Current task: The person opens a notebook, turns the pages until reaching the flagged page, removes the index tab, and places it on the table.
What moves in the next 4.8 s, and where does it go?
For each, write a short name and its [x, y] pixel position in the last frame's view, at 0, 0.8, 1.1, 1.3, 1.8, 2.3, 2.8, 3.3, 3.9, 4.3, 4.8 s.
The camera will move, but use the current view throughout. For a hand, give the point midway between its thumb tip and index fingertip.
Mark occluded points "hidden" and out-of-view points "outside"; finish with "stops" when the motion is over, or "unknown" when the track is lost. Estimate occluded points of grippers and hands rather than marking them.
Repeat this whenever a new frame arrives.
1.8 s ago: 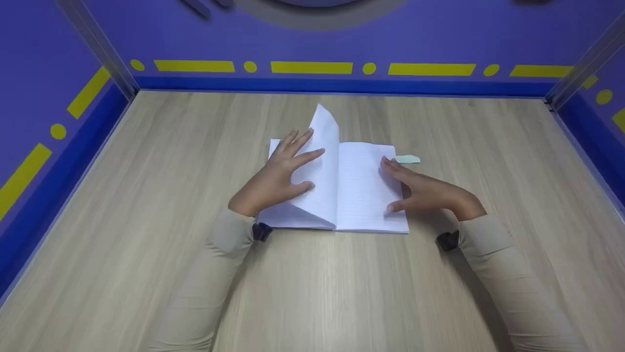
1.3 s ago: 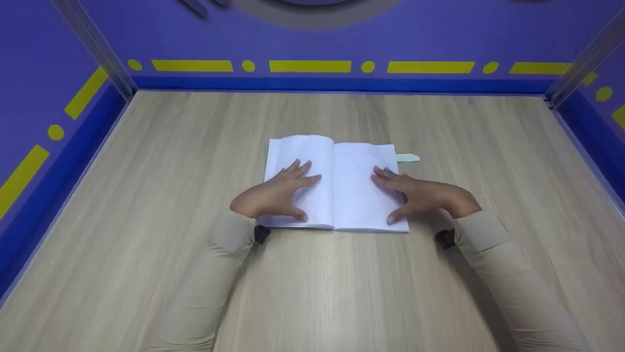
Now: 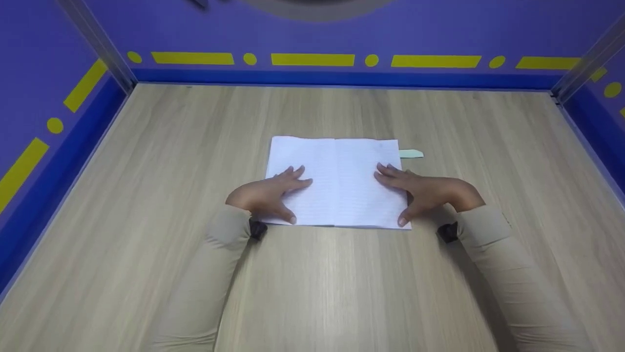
left hand: [306, 205] [306, 205] [310, 199] [312, 194] [337, 191] [376, 208] [383, 219] [382, 215] [379, 207] [378, 196] [369, 170]

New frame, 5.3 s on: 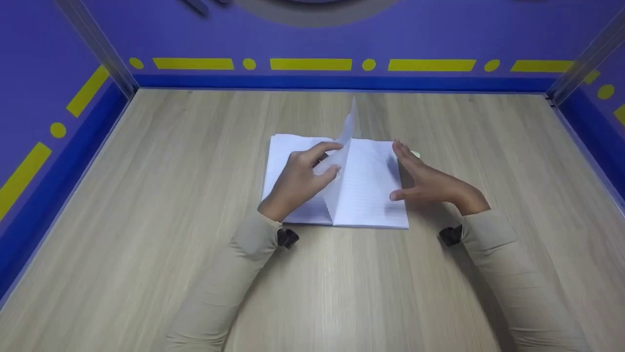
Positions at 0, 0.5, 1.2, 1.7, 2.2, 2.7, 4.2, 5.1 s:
left hand: [343, 160] [322, 158] [311, 189] [304, 200] [304, 201] [305, 200] [304, 200] [340, 190]
right hand: [395, 173] [391, 180] [387, 192] [389, 200] [391, 199] [393, 199] [388, 200] [386, 198]

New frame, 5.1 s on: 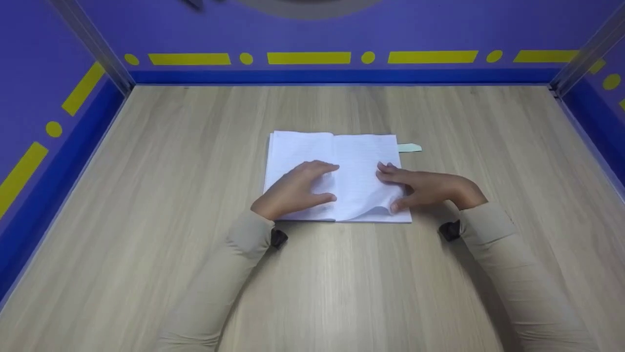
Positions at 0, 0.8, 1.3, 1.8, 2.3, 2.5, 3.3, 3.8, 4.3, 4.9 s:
left hand: [340, 186] [386, 206] [385, 205] [382, 197] [376, 181] [369, 170] [327, 153] [319, 160] [308, 188] [299, 197]

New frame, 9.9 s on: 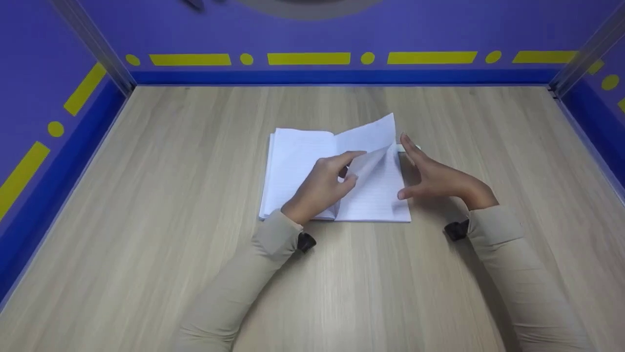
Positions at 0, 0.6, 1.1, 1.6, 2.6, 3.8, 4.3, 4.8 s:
left hand: [364, 168] [343, 157] [328, 153] [324, 169] [304, 200] [304, 200] [308, 196] [343, 187]
right hand: [403, 168] [400, 174] [395, 177] [392, 184] [395, 194] unknown

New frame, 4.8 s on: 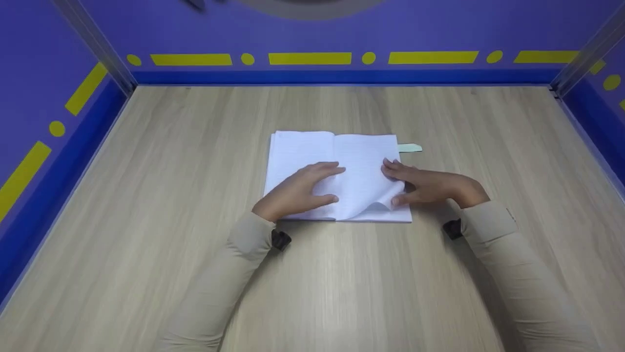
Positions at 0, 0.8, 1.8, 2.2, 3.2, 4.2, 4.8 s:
left hand: [343, 187] [383, 198] [384, 200] [380, 192] [346, 158] [328, 163] [315, 190]

